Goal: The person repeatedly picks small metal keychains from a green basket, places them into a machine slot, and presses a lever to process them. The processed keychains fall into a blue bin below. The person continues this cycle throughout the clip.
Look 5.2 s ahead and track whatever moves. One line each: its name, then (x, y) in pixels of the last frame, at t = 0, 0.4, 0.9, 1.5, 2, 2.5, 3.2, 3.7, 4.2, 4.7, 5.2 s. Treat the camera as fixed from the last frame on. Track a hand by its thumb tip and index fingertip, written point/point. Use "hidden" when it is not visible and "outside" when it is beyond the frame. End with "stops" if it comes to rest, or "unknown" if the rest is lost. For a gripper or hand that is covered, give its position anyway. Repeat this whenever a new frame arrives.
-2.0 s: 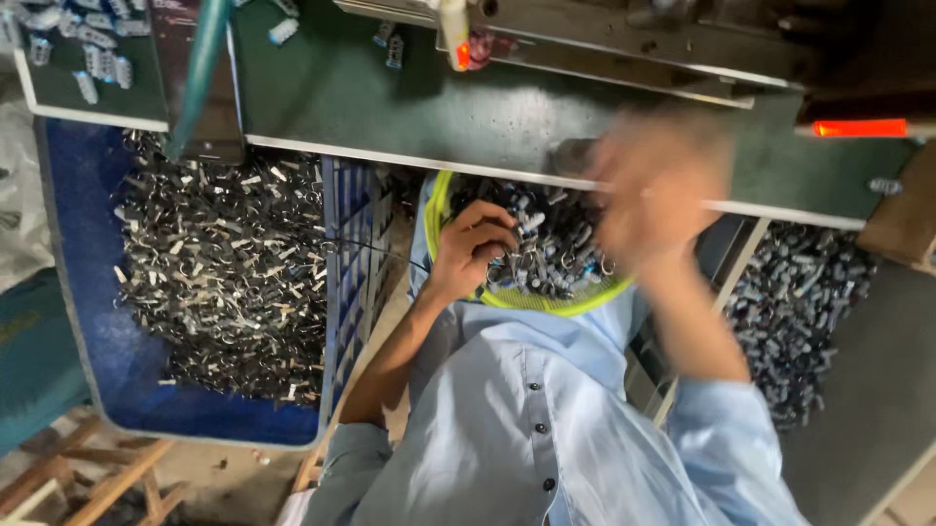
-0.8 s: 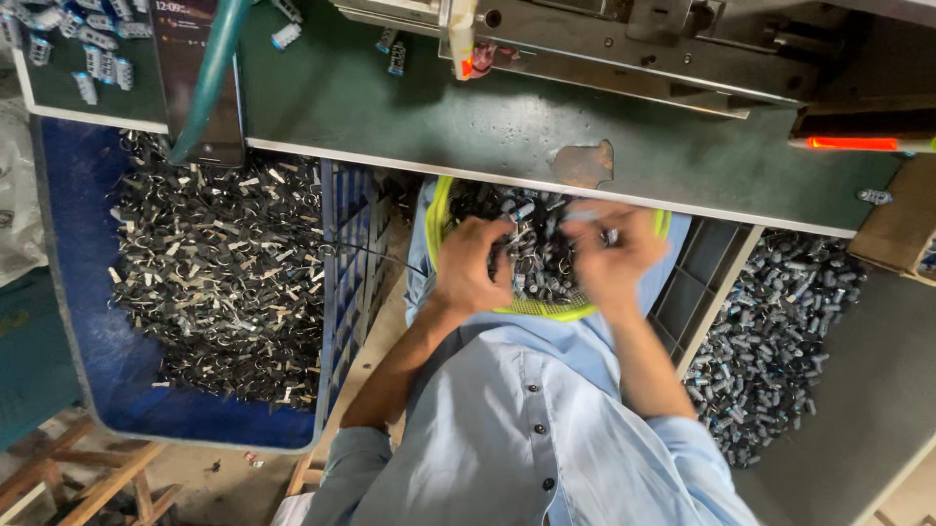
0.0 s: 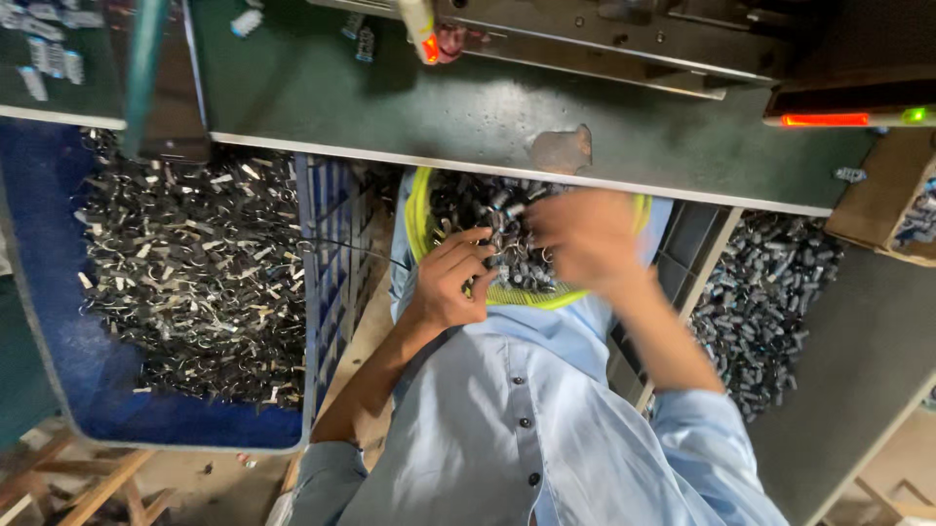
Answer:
bunch of black metal clips: (474, 275) (469, 262) (486, 234) (466, 240) (459, 241) (467, 235) (463, 234) (461, 237) (458, 260) (487, 248) (477, 250)
small silver-blue keychain piece: hidden hidden hidden hidden hidden (506, 231) outside hidden hidden hidden hidden
left hand: (489, 264)/(481, 269) (490, 245)/(482, 239) (495, 227)/(497, 217) (479, 235)/(487, 224) (477, 232)/(481, 223) (489, 240)/(485, 223) (482, 237)/(479, 224) (472, 241)/(475, 228) (470, 264)/(470, 254) (505, 257)/(498, 232) (493, 246)/(487, 222)
right hand: (574, 216)/(552, 208) (514, 226)/(512, 209) (543, 209)/(542, 205) (669, 0)/outside (493, 242)/(501, 212) (513, 231)/(523, 216) (670, 9)/outside unknown

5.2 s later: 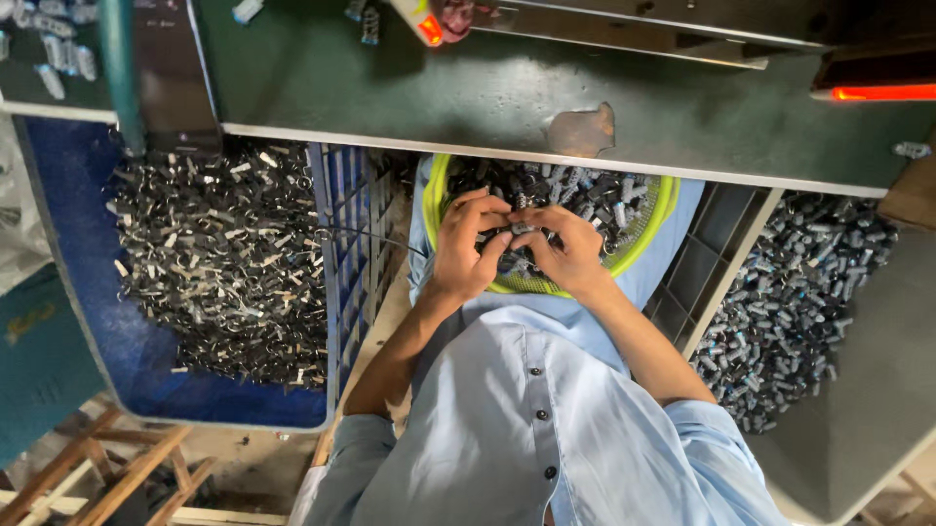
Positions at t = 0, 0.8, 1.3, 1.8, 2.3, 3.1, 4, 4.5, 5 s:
bunch of black metal clips: (490, 237) (477, 241) (496, 231) (508, 247) (512, 250) (519, 254) (498, 229) (489, 252) (502, 238)
small silver-blue keychain piece: hidden hidden hidden hidden (417, 289) hidden (648, 157) hidden hidden
left hand: (506, 232)/(500, 207) (487, 233)/(481, 217) (517, 236)/(497, 207) (521, 236)/(527, 239) (439, 264)/(438, 259) (524, 252)/(521, 237) (505, 233)/(499, 201) (500, 250)/(497, 233) (539, 220)/(546, 211)

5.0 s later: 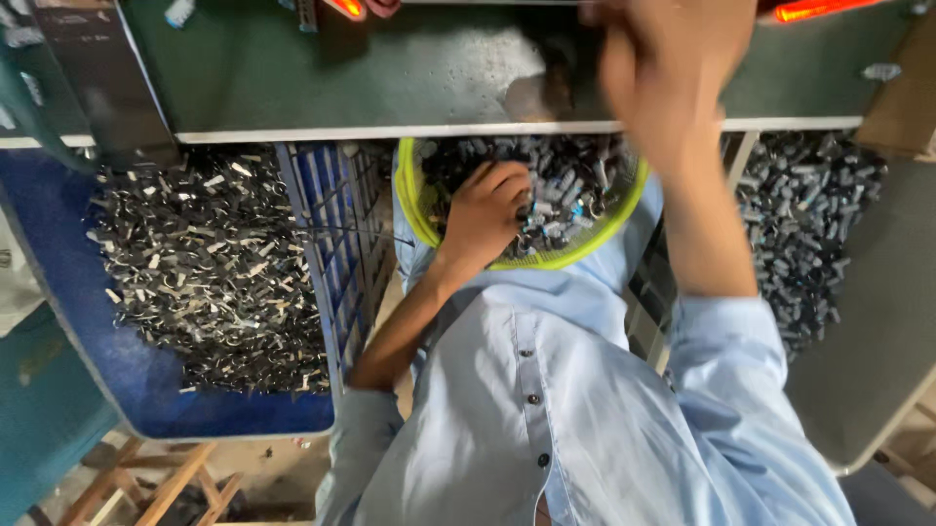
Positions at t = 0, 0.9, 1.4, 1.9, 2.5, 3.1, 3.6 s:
bunch of black metal clips: (483, 223) (503, 199) (492, 198) (493, 198) (496, 204) (496, 194) (492, 194)
small silver-blue keychain piece: hidden (567, 174) outside hidden hidden hidden hidden
small silver-blue keychain piece: hidden (522, 176) (514, 179) (519, 186) (521, 197) outside hidden
left hand: (520, 200)/(525, 191) (499, 190)/(508, 180) (495, 184)/(507, 176) (492, 192)/(507, 180) (515, 207)/(513, 177) (499, 184)/(509, 181) (497, 187)/(508, 180)
right hand: (625, 23)/(622, 19) (566, 171)/(593, 168) (643, 18)/outside outside (539, 193)/(530, 180) (680, 16)/outside (644, 7)/outside

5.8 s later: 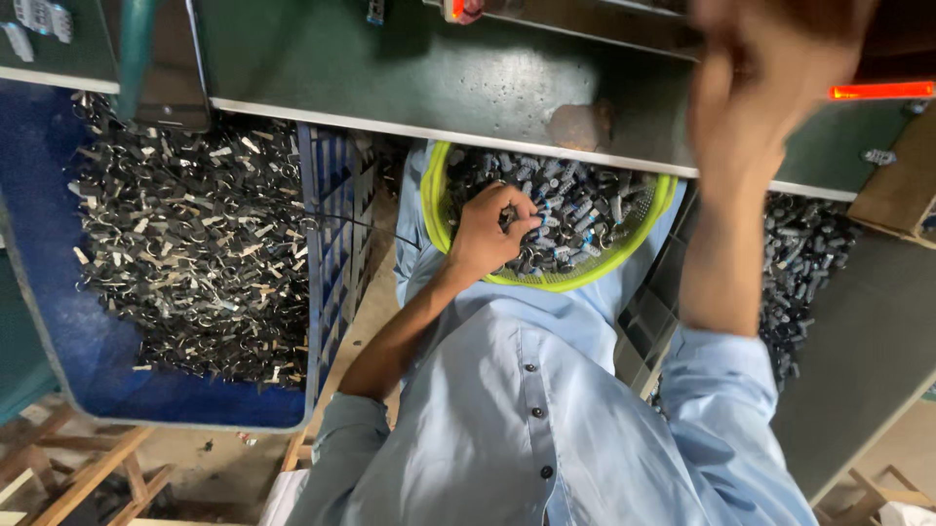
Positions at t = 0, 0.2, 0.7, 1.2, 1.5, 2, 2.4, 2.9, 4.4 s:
bunch of black metal clips: (507, 219) (501, 217) (508, 216) (501, 203) (499, 195) (502, 188) (490, 199) (504, 194) (495, 193)
small silver-blue keychain piece: (543, 216) (539, 212) (537, 213) (573, 173) outside hidden hidden hidden hidden
left hand: (536, 218)/(521, 212) (532, 216)/(514, 208) (523, 219)/(520, 203) (516, 206)/(521, 191) (518, 196)/(519, 178) (523, 193)/(522, 177) (508, 204)/(509, 192) (518, 203)/(512, 184) (522, 186)/(522, 175)
right hand: (718, 82)/(698, 77) (558, 208)/(555, 186) (551, 217)/(544, 213) (584, 170)/(588, 171) outside outside (529, 226)/(534, 198) (542, 195)/(536, 180) (687, 68)/(673, 30)

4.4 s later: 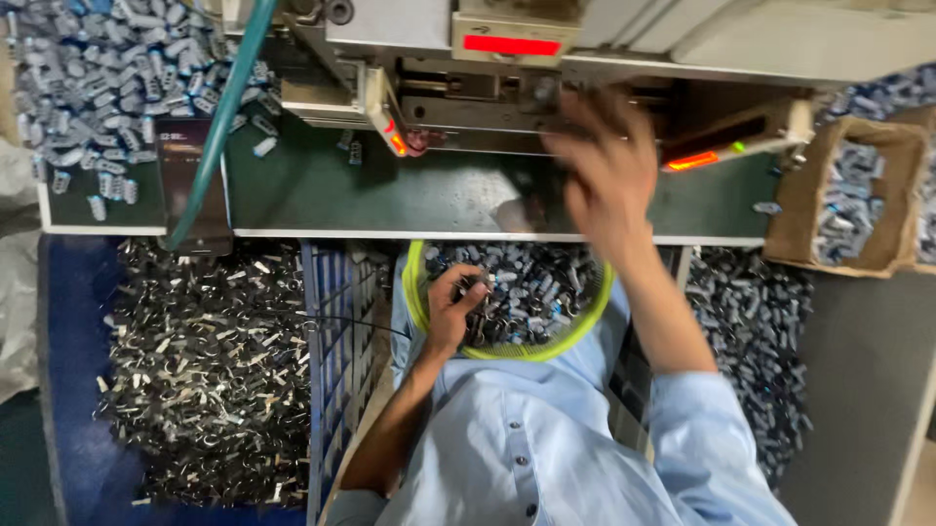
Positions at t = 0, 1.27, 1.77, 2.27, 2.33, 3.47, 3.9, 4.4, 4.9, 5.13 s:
bunch of black metal clips: (467, 289) (472, 300) (462, 319) (453, 315) (454, 311) (478, 302) (474, 307) (475, 314) (480, 313) (483, 311)
small silver-blue keychain piece: hidden (539, 224) (573, 239) hidden hidden hidden hidden hidden hidden hidden
small silver-blue keychain piece: hidden hidden hidden hidden hidden (497, 296) (572, 136) hidden hidden hidden
left hand: (488, 280)/(487, 272) (482, 305)/(490, 279) (462, 322)/(484, 315) (473, 309)/(470, 300) (477, 304)/(474, 297) (490, 306)/(485, 283) (491, 309)/(486, 300) (490, 314)/(490, 300) stops
right hand: (580, 176)/(557, 155) (532, 232)/(546, 232) (568, 244)/(579, 222) unknown

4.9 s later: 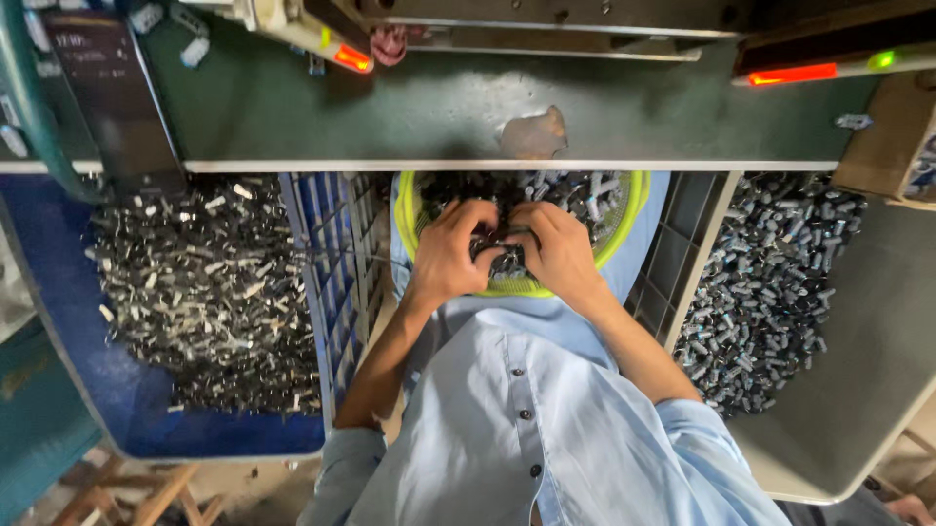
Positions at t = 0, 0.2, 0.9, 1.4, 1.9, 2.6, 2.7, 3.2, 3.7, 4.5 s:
bunch of black metal clips: (484, 241) (488, 238) (468, 251) (468, 249) (478, 234) (471, 245) (472, 248) (471, 256) (483, 233) (485, 239)
left hand: (495, 246)/(491, 221) (496, 242)/(499, 219) (484, 250)/(483, 244) (478, 247)/(482, 239) (501, 243)/(488, 214) (488, 242)/(485, 239) (488, 242)/(486, 242) (486, 248)/(486, 248) (502, 238)/(490, 220) (509, 254)/(488, 234)
right hand: (517, 236)/(519, 226) (518, 231)/(519, 222) outside (526, 195)/(522, 179) (517, 237)/(499, 228) outside outside (509, 232)/(500, 200) (528, 226)/(515, 227) (625, 14)/outside

